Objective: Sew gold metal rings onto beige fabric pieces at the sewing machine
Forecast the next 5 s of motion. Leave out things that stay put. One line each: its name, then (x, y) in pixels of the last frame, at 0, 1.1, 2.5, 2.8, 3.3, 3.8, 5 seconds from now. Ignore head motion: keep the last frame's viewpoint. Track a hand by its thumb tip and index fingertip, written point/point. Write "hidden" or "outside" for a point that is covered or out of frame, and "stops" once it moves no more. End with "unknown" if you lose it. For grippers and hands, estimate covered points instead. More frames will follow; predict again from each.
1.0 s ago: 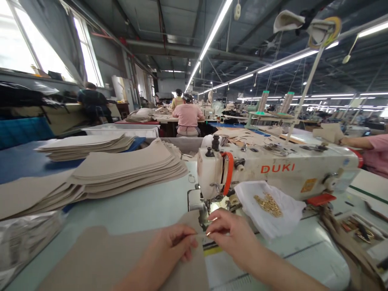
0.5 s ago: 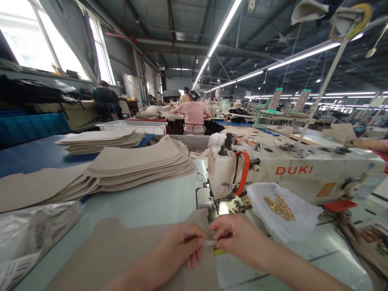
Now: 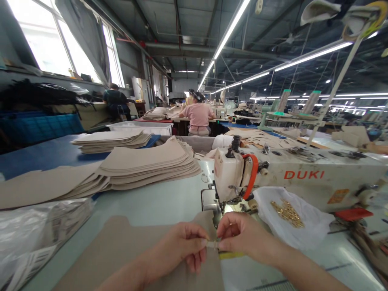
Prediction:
beige fabric panel: (142, 252) (142, 252) (142, 252) (142, 252) (150, 253) (152, 258) (149, 258)
gold metal ring: (216, 244) (208, 245) (210, 232) (209, 234) (213, 230) hidden hidden
small beige fabric strip: (211, 244) (208, 243) (210, 231) (211, 234) (219, 229) (218, 228) hidden
left hand: (213, 243)/(208, 249) (209, 250)/(206, 245) (206, 237)/(201, 234) (205, 239)/(201, 236) (202, 240)/(208, 230) (213, 234)/(217, 236) (216, 229)/(217, 240)

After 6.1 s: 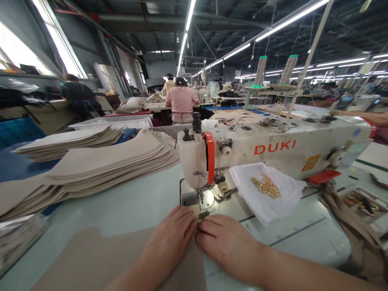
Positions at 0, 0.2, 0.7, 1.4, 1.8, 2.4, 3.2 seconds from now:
beige fabric panel: (124, 259) (123, 259) (131, 250) (144, 229) (143, 231) (141, 238) (145, 224)
left hand: (195, 220)/(197, 228) (193, 221)/(197, 228) (197, 213)/(201, 218) (199, 199)/(204, 203) (199, 199)/(203, 203) (195, 209)/(203, 201) (195, 208)/(201, 200)
right hand: (200, 248)/(198, 244) (201, 245)/(199, 239) (202, 234)/(201, 230) (207, 216)/(204, 216) (206, 215)/(203, 215) (206, 226)/(206, 224) (205, 222)/(207, 221)

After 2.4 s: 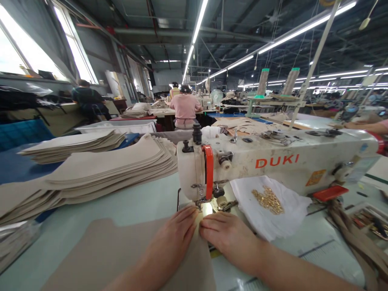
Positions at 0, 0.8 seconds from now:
beige fabric panel: (133, 255) (139, 238)

